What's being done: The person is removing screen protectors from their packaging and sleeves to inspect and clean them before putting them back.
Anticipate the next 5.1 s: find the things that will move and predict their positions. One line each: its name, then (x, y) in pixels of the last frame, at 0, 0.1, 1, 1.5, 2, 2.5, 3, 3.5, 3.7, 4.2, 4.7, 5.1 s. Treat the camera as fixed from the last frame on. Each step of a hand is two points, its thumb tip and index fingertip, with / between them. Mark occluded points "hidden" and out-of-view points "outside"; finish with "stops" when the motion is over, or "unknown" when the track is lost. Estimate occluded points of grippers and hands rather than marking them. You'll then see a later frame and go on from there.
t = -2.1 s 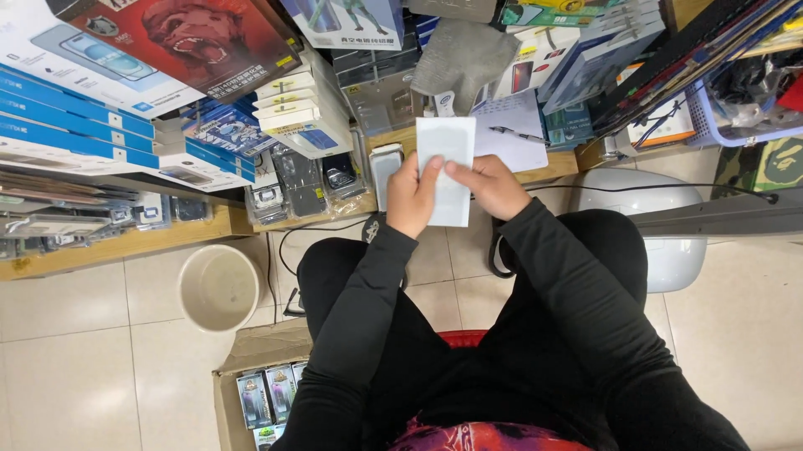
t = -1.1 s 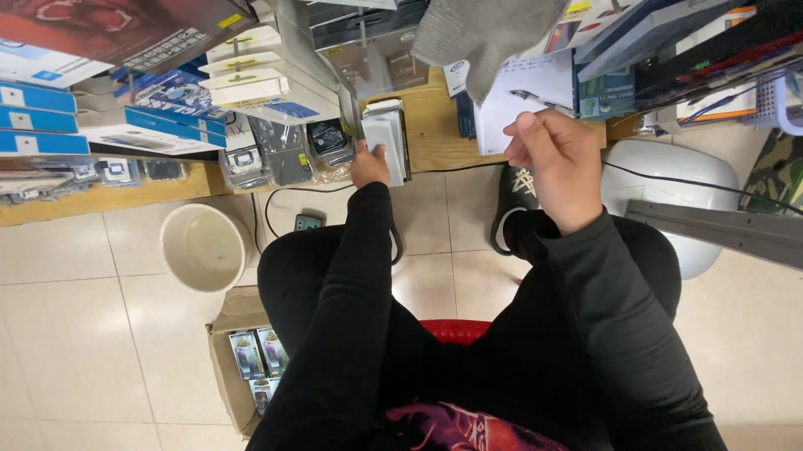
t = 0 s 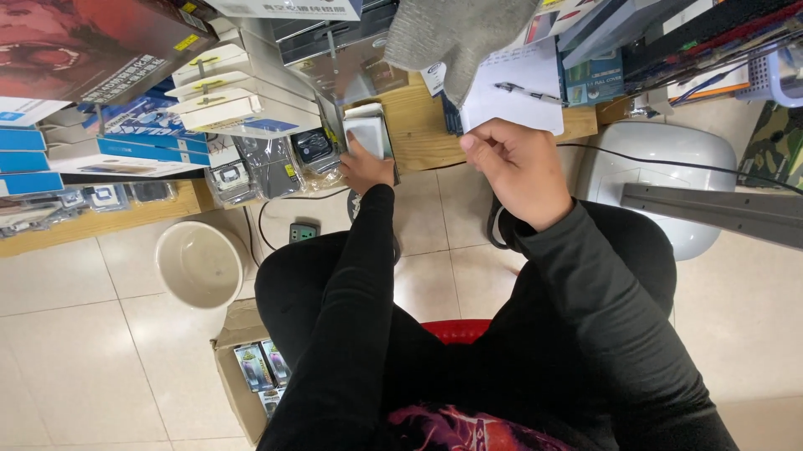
stack of screen protectors in white sleeves: (368, 147) (364, 140) (402, 267) outside (406, 350) (392, 341) (396, 340) (395, 331) (394, 342) (401, 325) (394, 330) (392, 348)
left hand: (386, 160)/(346, 136) (383, 159)/(343, 134) (431, 236)/(360, 190) (343, 379)/(283, 332) (410, 275)/(424, 248) (412, 290)/(405, 256) (411, 284)/(408, 257) (382, 273)/(388, 250) (392, 279)/(398, 251) (381, 263)/(383, 236) (381, 261)/(385, 228) (387, 275)/(392, 250)
right hand: (469, 135)/(464, 151) (469, 138)/(463, 153) (399, 235)/(411, 210) (350, 357)/(340, 327) (415, 308)/(408, 295) (414, 278)/(436, 264) (428, 265)/(443, 260) (436, 256)/(445, 254) (429, 264)/(439, 261) (446, 256)/(449, 253) (429, 265)/(435, 259) (426, 266)/(432, 261)

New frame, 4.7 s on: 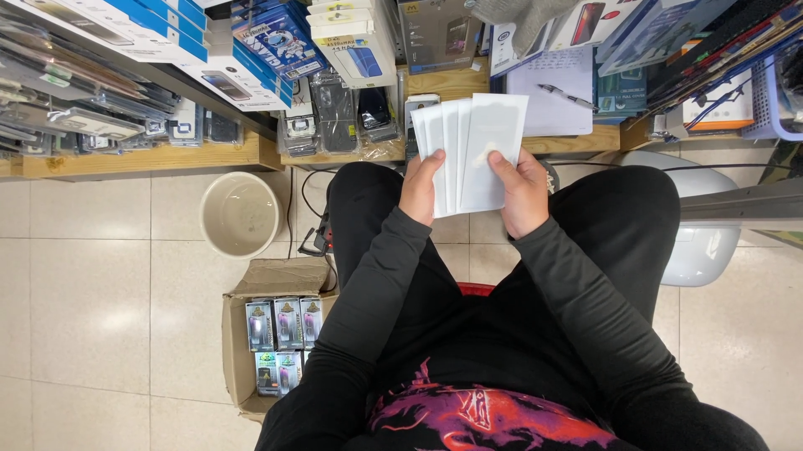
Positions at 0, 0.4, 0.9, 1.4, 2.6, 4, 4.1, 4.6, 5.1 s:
stack of screen protectors in white sleeves: (468, 154) (469, 154) (469, 153) (501, 79) (506, 77) (499, 93) (499, 92) (511, 100) (502, 93)
left hand: (447, 148)/(451, 134) (455, 147)/(458, 140) (455, 145)/(458, 139) (485, 56)/(478, 59) (457, 72)/(460, 71) (489, 93)/(486, 73) (484, 93)/(484, 76) (496, 110)/(489, 88) (485, 107)/(478, 82)
right hand: (490, 144)/(493, 147) (487, 144)/(491, 146) (488, 144)/(491, 145) (531, 66)/(527, 72) (551, 67)/(545, 73) (524, 77)/(518, 78) (525, 81)/(524, 79) (541, 77)/(544, 79) (536, 78)/(535, 81)

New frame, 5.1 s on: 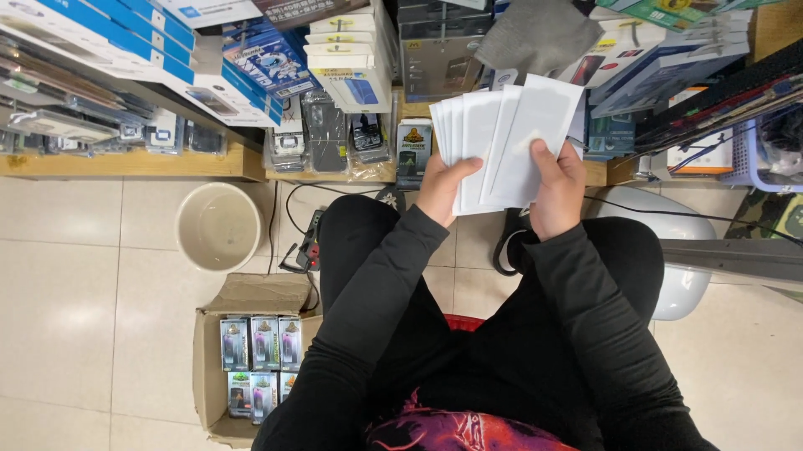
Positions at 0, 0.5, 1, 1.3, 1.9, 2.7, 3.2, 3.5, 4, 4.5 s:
stack of screen protectors in white sleeves: (502, 145) (492, 150) (495, 148) (491, 154) (495, 135) (501, 136) (475, 210) (427, 277) (386, 294) (595, 173)
left hand: (485, 157)/(478, 129) (489, 156)/(478, 127) (464, 150)/(465, 129) (476, 150)/(473, 127) (463, 133)/(474, 125) (451, 130)/(446, 127) (457, 220)/(443, 190) (400, 293)/(401, 256) (423, 291)/(374, 246) (495, 149)/(473, 119)
right hand: (538, 136)/(536, 137) (518, 142)/(514, 145) (531, 134)/(523, 141) (522, 145)/(513, 150) (529, 129)/(520, 130) (534, 129)/(530, 127) (468, 223)/(481, 187) (409, 291)/(414, 261) (357, 294)/(357, 266) (564, 183)/(592, 166)

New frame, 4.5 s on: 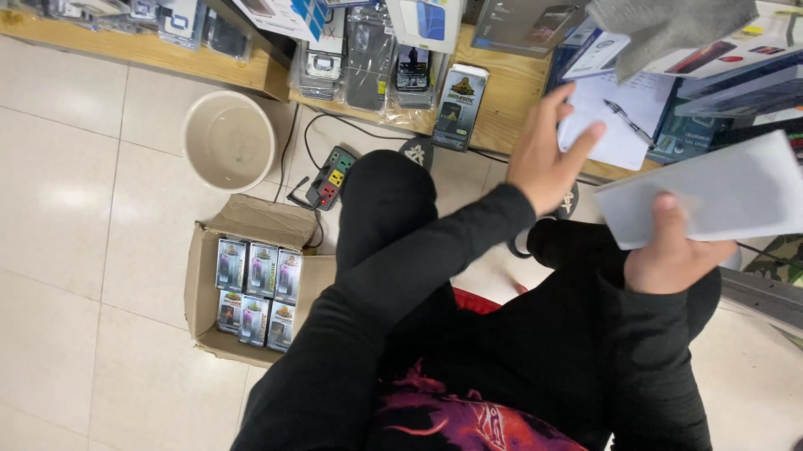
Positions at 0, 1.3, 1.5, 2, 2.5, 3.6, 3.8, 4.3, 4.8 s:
stack of screen protectors in white sleeves: (700, 194) (616, 191) (595, 224) (533, 351) (599, 347) (551, 362) (541, 374) (550, 399) (544, 394)
black and white screen protector box: (459, 108) (544, 174) (542, 215) (466, 356) (467, 388) (465, 398) (464, 415) (472, 409) (484, 398)
left hand: (591, 136)/(566, 91) (538, 230)/(512, 173) (536, 279)/(517, 208) (478, 333)/(482, 311) (474, 367)/(470, 346) (479, 383)/(468, 347) (487, 399)/(477, 369) (484, 418)/(477, 409) outside/(505, 427)
right hand: (658, 196)/(697, 183) (594, 186)/(606, 170) (571, 225)/(580, 213) (515, 361)/(525, 324) (545, 354)/(575, 333) (501, 379)/(526, 361) (485, 393)/(511, 369) (516, 410)/(532, 375) (523, 397)/(522, 363)

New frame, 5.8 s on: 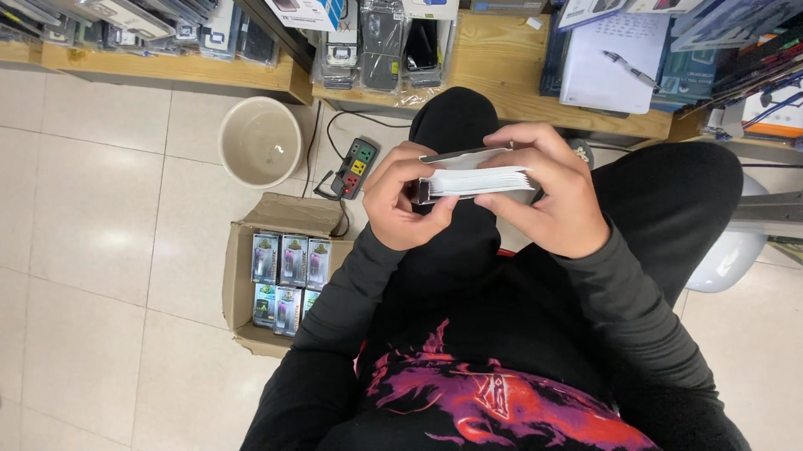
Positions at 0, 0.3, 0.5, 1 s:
stack of screen protectors in white sleeves: (477, 183) (449, 178) (455, 170) hidden
black and white screen protector box: (474, 180) (450, 173) (455, 166) (457, 175)
left hand: (455, 189)/(440, 171) (435, 184)/(423, 158) (423, 184)/(426, 154) (414, 180)/(419, 157)
right hand: (478, 191)/(481, 166) (474, 182)/(486, 150) (478, 174)/(496, 147) (476, 177)/(488, 162)

